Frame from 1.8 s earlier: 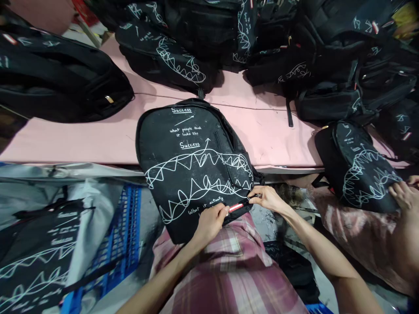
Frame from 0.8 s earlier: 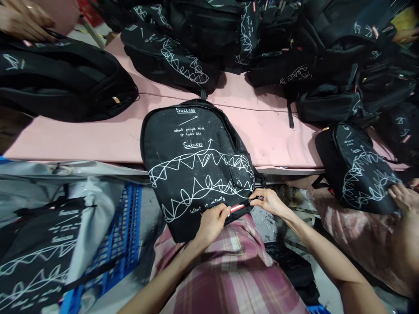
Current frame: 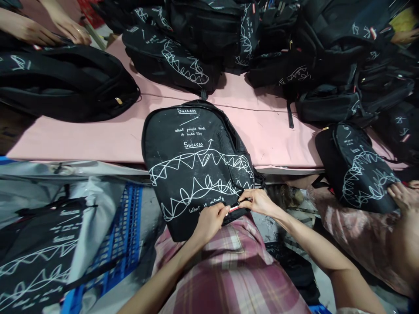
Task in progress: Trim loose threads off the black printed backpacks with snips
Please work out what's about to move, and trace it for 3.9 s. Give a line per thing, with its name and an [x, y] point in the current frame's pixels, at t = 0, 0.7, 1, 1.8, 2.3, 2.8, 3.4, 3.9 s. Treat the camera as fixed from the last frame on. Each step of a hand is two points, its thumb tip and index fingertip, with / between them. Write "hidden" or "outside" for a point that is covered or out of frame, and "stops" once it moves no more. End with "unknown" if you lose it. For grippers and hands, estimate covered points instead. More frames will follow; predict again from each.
black backpack with white Success print: [199, 167] [199, 168] [200, 169] [200, 170] [201, 169] [200, 169] [202, 171] [203, 176]
small black thread snips: [244, 202] [255, 187] [259, 202] [257, 202] [250, 205] [248, 206] [276, 195] [245, 190]
left hand: [229, 206]/[226, 220] [252, 243]/[257, 234] [248, 249]/[239, 244] [230, 227]/[235, 222] [230, 227]/[234, 224] [229, 229]/[234, 225] [230, 223]/[233, 223] [216, 175]/[213, 168]
right hand: [238, 206]/[237, 204] [255, 190]/[253, 187] [259, 206]/[257, 201] [255, 206]/[252, 203] [248, 207]/[247, 205] [245, 209]/[243, 207] [266, 193]/[265, 194] [240, 192]/[240, 193]

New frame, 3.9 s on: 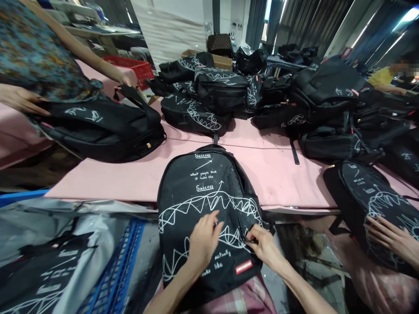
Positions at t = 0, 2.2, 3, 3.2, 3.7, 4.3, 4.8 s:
black backpack with white Success print: [209, 222] [213, 227] [211, 232] [208, 228] [207, 227] [214, 231] [210, 232]
small black thread snips: [252, 239] [261, 179] [261, 179] [261, 179] [261, 179] [261, 177] [271, 180]
left hand: [222, 222]/[220, 213] [169, 190]/[169, 187] [163, 216]/[164, 218] [158, 230]/[159, 243] [199, 194]/[206, 190] [213, 213]/[216, 218] [213, 212]/[216, 218]
right hand: [247, 241]/[247, 242] [246, 179]/[245, 182] [263, 215]/[261, 212] [248, 270]/[248, 277] [243, 274]/[244, 279] [262, 179]/[264, 178] [268, 183]/[265, 187]

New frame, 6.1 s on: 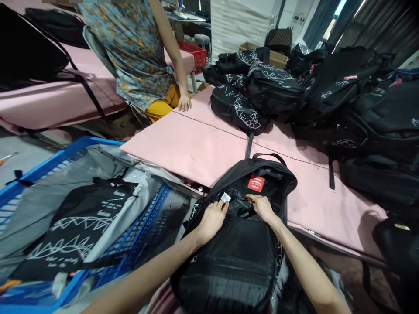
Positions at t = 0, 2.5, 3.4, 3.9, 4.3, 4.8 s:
black backpack with white Success print: [236, 240] [230, 211] [236, 220] [238, 224] [237, 232] [242, 234]
small black thread snips: [249, 200] hidden hidden hidden [223, 262] [225, 266]
left hand: [220, 211]/[228, 203] [271, 239]/[261, 228] unknown

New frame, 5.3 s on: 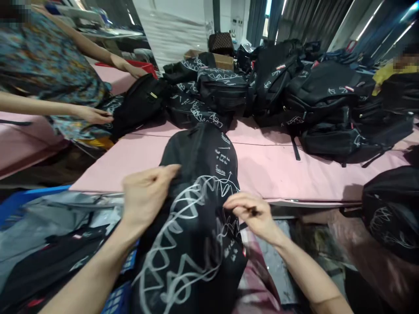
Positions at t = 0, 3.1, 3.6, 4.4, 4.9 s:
black backpack with white Success print: [195, 222] [174, 217] [182, 220] [221, 210] [223, 213]
small black thread snips: [254, 211] [228, 189] [235, 192] [273, 188] [260, 233]
right hand: [231, 214]/[220, 215] [219, 196]/[222, 195] [224, 198]/[226, 198] [262, 189]/[262, 190] [258, 234]/[261, 231]

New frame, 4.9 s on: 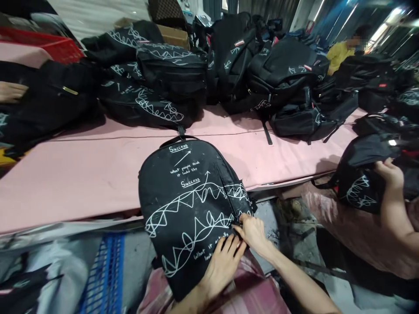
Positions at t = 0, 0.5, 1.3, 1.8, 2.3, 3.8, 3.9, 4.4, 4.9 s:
black backpack with white Success print: [195, 214] [195, 217] [202, 211] [207, 212] [206, 215] [189, 245] [188, 243] [185, 238] [187, 232]
small black thread snips: [238, 223] [234, 231] [250, 185] [256, 187] [258, 189] [211, 248] [216, 240] [233, 247] [236, 260]
left hand: [235, 255]/[243, 241] [230, 269]/[241, 256] [237, 227]/[237, 206] [236, 169]/[237, 164] [234, 159]/[229, 162] [192, 220]/[194, 208] [193, 220]/[191, 209] [196, 220]/[192, 218] [199, 245]/[199, 248]
right hand: [236, 225]/[239, 221] [233, 230]/[231, 231] [244, 185]/[244, 187] [247, 188]/[248, 193] [249, 192]/[247, 188] [219, 242]/[198, 255] [223, 235]/[201, 240] [216, 251]/[213, 260] [217, 259]/[214, 262]

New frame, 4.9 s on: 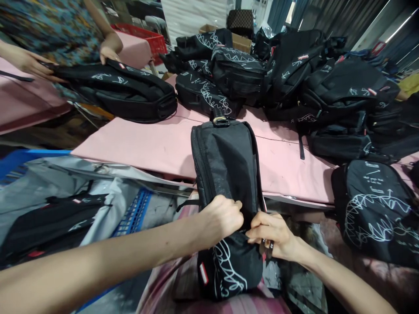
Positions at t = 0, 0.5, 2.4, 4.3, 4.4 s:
black backpack with white Success print: [228, 208] [228, 208] [232, 211] [254, 205] hidden
small black thread snips: [268, 247] [270, 255] [272, 252] hidden hidden
left hand: [234, 222]/[233, 225] [250, 239]/[243, 241] [192, 228]/[189, 235] unknown
right hand: [252, 239]/[247, 241] [259, 244]/[249, 243] [259, 235]/[251, 238] [246, 276]/[244, 271] unknown

